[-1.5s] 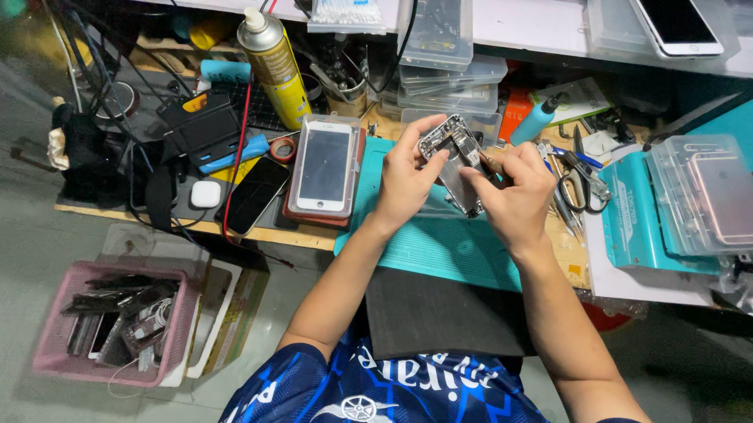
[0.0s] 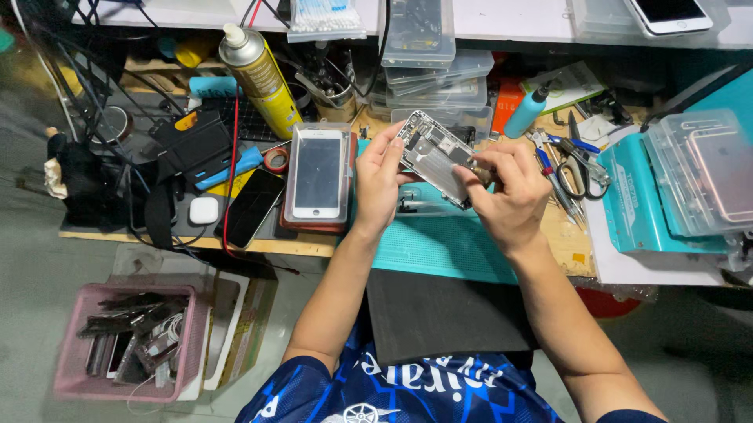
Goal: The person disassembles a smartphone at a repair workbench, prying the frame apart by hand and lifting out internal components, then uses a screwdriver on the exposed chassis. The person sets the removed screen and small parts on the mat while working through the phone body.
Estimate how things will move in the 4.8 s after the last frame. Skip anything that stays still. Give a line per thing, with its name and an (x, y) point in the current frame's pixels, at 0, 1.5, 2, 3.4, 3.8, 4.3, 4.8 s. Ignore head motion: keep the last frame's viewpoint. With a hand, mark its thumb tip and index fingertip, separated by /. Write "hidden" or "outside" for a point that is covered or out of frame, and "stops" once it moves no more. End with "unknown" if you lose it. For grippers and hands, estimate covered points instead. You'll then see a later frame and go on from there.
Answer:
opened silver phone chassis: (441, 160) (447, 163) (448, 167) (457, 172) stops
small bronze precision screwdriver: (481, 173) (498, 163) (499, 160) (514, 161) (516, 167) stops
left hand: (397, 141)/(411, 123) (404, 138)/(419, 124) (449, 153)/(443, 136) (447, 153)/(447, 143) (449, 154)/(448, 145) stops
right hand: (460, 166)/(479, 156) (470, 166)/(476, 147) (468, 169)/(472, 168) (478, 163)/(484, 160) stops

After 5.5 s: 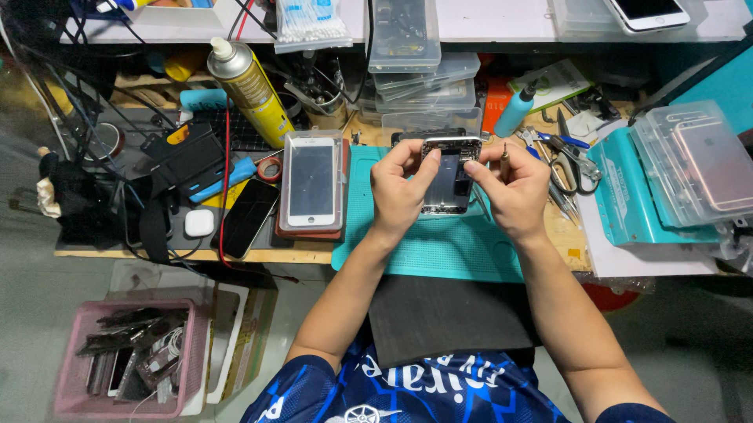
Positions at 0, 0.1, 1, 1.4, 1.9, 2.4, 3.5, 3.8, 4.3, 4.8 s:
opened silver phone chassis: (447, 175) (447, 176) (451, 176) (450, 175) (453, 178) (458, 172) (465, 172) (463, 172) (457, 174) (455, 177)
small bronze precision screwdriver: (505, 166) (504, 166) (509, 167) (509, 167) (507, 170) (518, 171) (524, 158) (523, 161) (517, 167) (513, 169)
left hand: (437, 153)/(438, 149) (437, 153)/(438, 149) (441, 151)/(445, 146) (442, 152)/(444, 143) (442, 145)/(445, 145) (449, 153)/(451, 143) (456, 152)/(460, 139) (449, 149)/(456, 140) (444, 146)/(449, 145) (440, 144)/(443, 144)
right hand: (469, 167)/(476, 165) (468, 167)/(474, 165) (474, 166)/(481, 165) (473, 166)/(481, 165) (473, 168)/(481, 166) (480, 167)/(490, 167) (487, 162)/(493, 159) (484, 163)/(492, 160) (479, 167)/(488, 163) (475, 167)/(485, 166)

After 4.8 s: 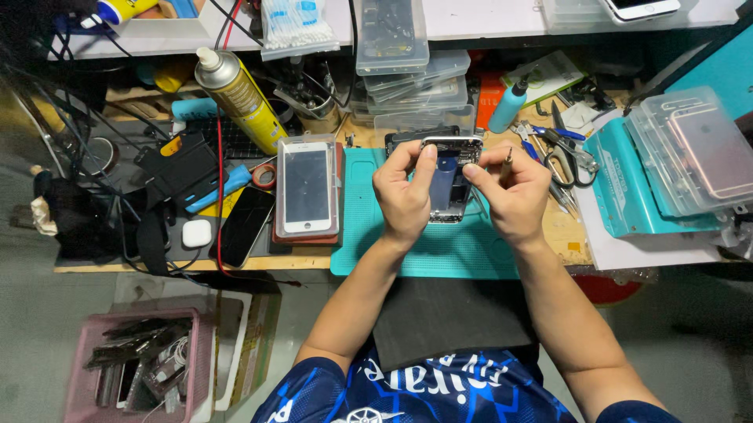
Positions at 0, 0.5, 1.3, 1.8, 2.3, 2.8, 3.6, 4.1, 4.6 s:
opened silver phone chassis: (448, 180) (448, 179) (444, 183) (445, 177) (375, 158) (350, 159) (334, 155) (332, 158) (335, 162)
small bronze precision screwdriver: (507, 169) (509, 167) (504, 164) (499, 153) (504, 149) (440, 172) (392, 193) (423, 171) (406, 175)
left hand: (431, 148)/(435, 147) (431, 145)/(438, 145) (433, 146)/(437, 148) (459, 164)/(458, 153) (379, 145)/(372, 133) (350, 146)/(343, 137) (331, 143)/(326, 133) (330, 146)/(324, 135) (331, 149)/(326, 138)
right hand: (469, 169)/(478, 168) (471, 167)/(480, 164) (466, 169)/(472, 164) (472, 157)/(470, 158) (496, 157)/(491, 151) (430, 182)/(431, 175) (394, 213)/(400, 204) (419, 184)/(420, 177) (409, 194)/(408, 179)

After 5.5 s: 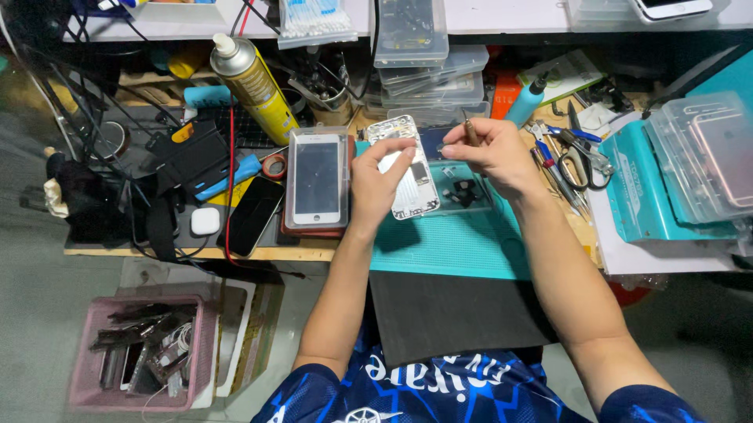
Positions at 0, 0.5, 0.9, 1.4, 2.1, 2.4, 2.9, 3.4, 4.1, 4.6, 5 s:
opened silver phone chassis: (404, 168) (435, 173) (437, 175) (436, 180) (445, 184) (450, 183) (451, 184) (448, 188) (443, 190) stops
small bronze precision screwdriver: (471, 133) (489, 134) (487, 136) (481, 145) (472, 175) (476, 177) (478, 182) (487, 165) (497, 152) (492, 142) (491, 140)
tiny dark phone component: (441, 149) (457, 154) (459, 154) (455, 162) (458, 139) (462, 138) (459, 140) (454, 147) (450, 148) hidden hidden
left hand: (412, 152)/(413, 143) (448, 159)/(449, 158) (451, 161)/(452, 161) (449, 167)/(450, 167) (447, 162)/(421, 112) (452, 165)/(432, 117) (451, 163)/(430, 119) (447, 157)/(434, 134) (444, 156)/(434, 142) (442, 161)/(433, 148) (442, 161)/(434, 149)
right hand: (446, 154)/(450, 147) (471, 143)/(463, 145) (472, 143)/(462, 148) (462, 157)/(460, 160) (469, 149)/(466, 137) (472, 147)/(471, 137) (466, 149)/(465, 137) (458, 152)/(460, 142) stops

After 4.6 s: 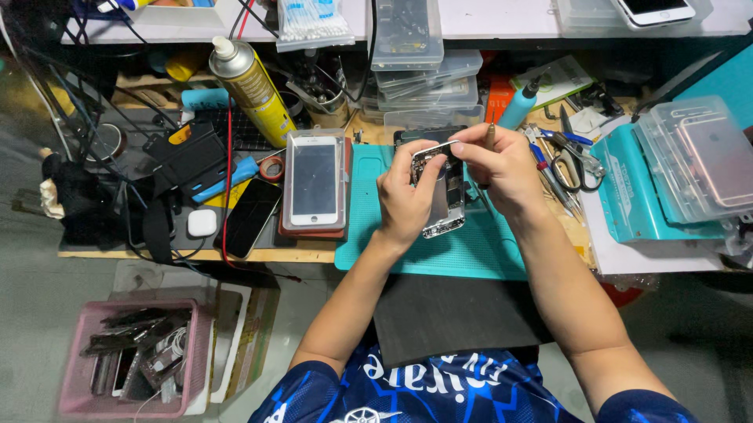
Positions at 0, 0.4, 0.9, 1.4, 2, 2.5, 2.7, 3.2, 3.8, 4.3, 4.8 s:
opened silver phone chassis: (440, 189) (439, 191) (461, 185) (458, 182) (459, 186) stops
small bronze precision screwdriver: (489, 139) (488, 137) (518, 139) (517, 141) (516, 145) (517, 147) stops
left hand: (440, 157)/(432, 144) (441, 157)/(433, 145) (461, 146)/(459, 139) (464, 142)/(460, 134) (471, 147)/(459, 138) (473, 150)/(460, 141) stops
right hand: (457, 145)/(458, 141) (458, 146)/(459, 144) (481, 143)/(478, 135) (482, 147)/(485, 140) (482, 152)/(483, 148) stops

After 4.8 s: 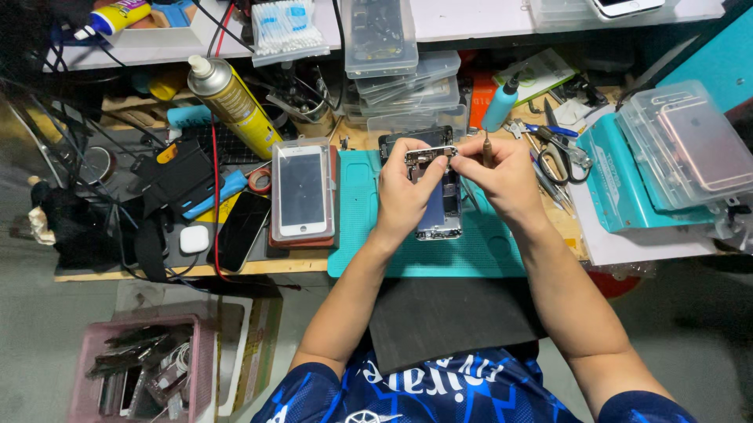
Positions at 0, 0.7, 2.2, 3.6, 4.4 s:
opened silver phone chassis: (435, 193) (435, 196) (442, 171) (462, 168) (442, 182)
small bronze precision screwdriver: (487, 154) (485, 160) (496, 132) (520, 133) (493, 145)
left hand: (443, 159)/(431, 151) (443, 163)/(430, 155) (452, 134)/(438, 127) (478, 129)/(461, 121) (453, 146)/(441, 143)
right hand: (455, 161)/(454, 155) (453, 163)/(452, 160) (465, 136)/(464, 133) (487, 131)/(486, 134) (464, 146)/(463, 148)

